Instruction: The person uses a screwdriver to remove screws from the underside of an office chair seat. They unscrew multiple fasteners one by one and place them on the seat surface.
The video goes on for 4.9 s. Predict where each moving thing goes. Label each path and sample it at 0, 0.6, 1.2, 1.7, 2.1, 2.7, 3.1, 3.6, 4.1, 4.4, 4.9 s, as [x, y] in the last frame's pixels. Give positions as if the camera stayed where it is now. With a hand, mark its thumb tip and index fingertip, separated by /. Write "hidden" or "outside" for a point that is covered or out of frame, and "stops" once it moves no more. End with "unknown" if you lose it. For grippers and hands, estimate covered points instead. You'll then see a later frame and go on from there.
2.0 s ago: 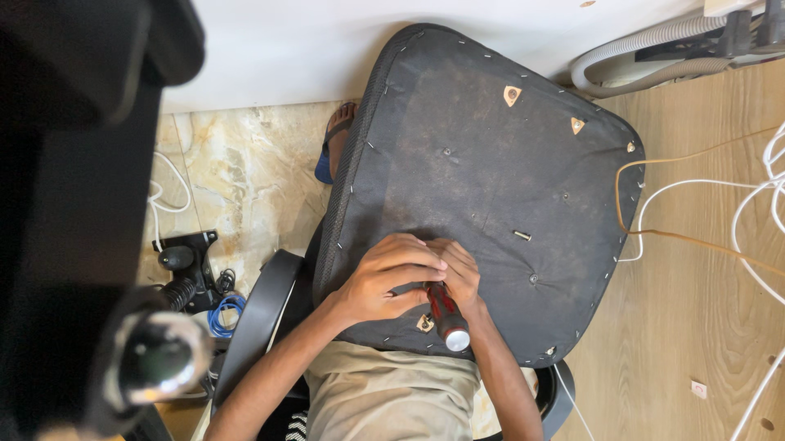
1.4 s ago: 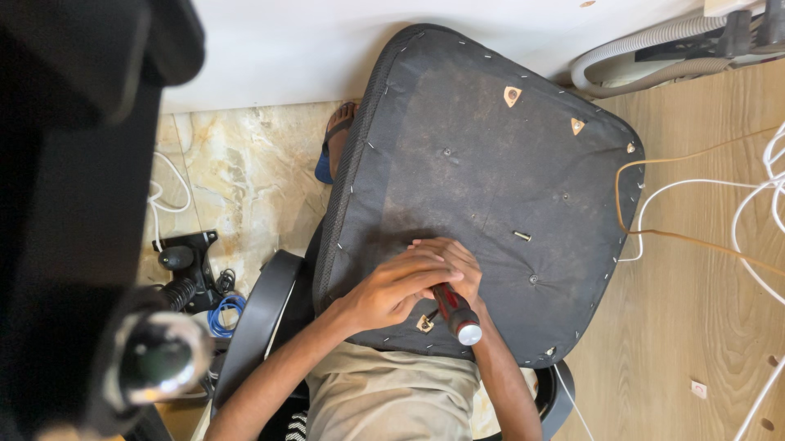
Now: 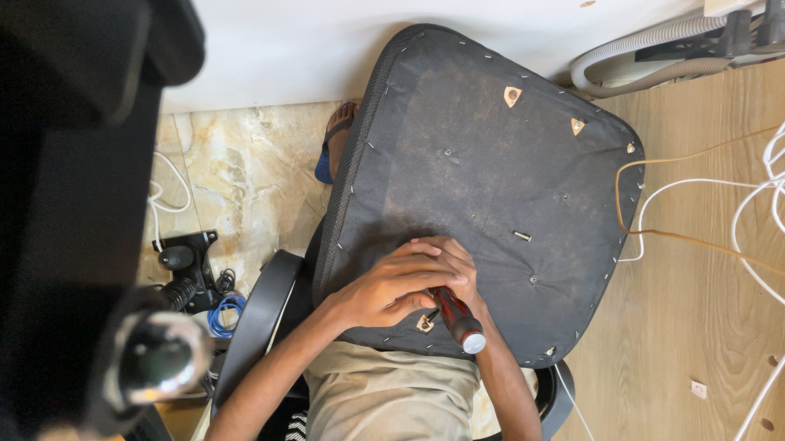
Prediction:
red and black screwdriver: [456, 316] [454, 313] [451, 326] [449, 330] [489, 309] [518, 293] [545, 274] [574, 247] [577, 240] [587, 243] [593, 244]
black office chair seat: [478, 198] [478, 198] [478, 198] [478, 198] [478, 198] [478, 198] [477, 198] [489, 195] [477, 185] [456, 180] [433, 173]
dark metal screw: hidden hidden hidden hidden hidden hidden [429, 228] [454, 209] [472, 201] [474, 197] hidden
left hand: [439, 311]/[458, 282] [436, 306]/[446, 280] [433, 308]/[441, 286] [431, 310]/[445, 290] [417, 259]/[425, 238] [422, 255]/[421, 244] [426, 237]/[421, 230] [439, 223]/[434, 212] [447, 228]/[446, 216] [445, 237]/[453, 223] [448, 235]/[453, 220]
right hand: [411, 277]/[412, 256] [412, 266]/[412, 252] [414, 267]/[415, 248] [411, 267]/[413, 253] [422, 261]/[423, 259] [442, 258]/[445, 252] [463, 256]/[467, 248] [492, 243]/[493, 239] [502, 237]/[506, 234] [507, 234]/[513, 232] [518, 235]/[525, 234]

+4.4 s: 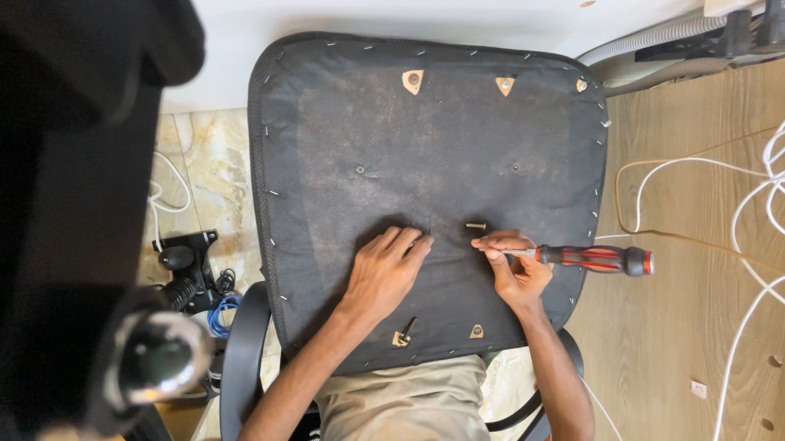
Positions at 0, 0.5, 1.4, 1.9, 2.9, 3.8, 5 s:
red and black screwdriver: [574, 256] [582, 255] [544, 284] [540, 296] [535, 301] [531, 308] [533, 308]
black office chair seat: [423, 197] [399, 190] [382, 193] [374, 197] stops
dark metal screw: [428, 230] hidden hidden [393, 252] stops
left hand: [419, 255]/[427, 239] [421, 252]/[427, 236] [478, 271]/[477, 234] [502, 282]/[536, 255] [511, 289]/[514, 269] [492, 284]/[512, 272] [505, 298]/[521, 271]
right hand: [488, 247]/[494, 244] [501, 245]/[508, 244] [483, 252]/[490, 255] [476, 267]/[490, 258] [477, 260]/[479, 257] [474, 283]/[484, 263] [478, 276]/[490, 258]

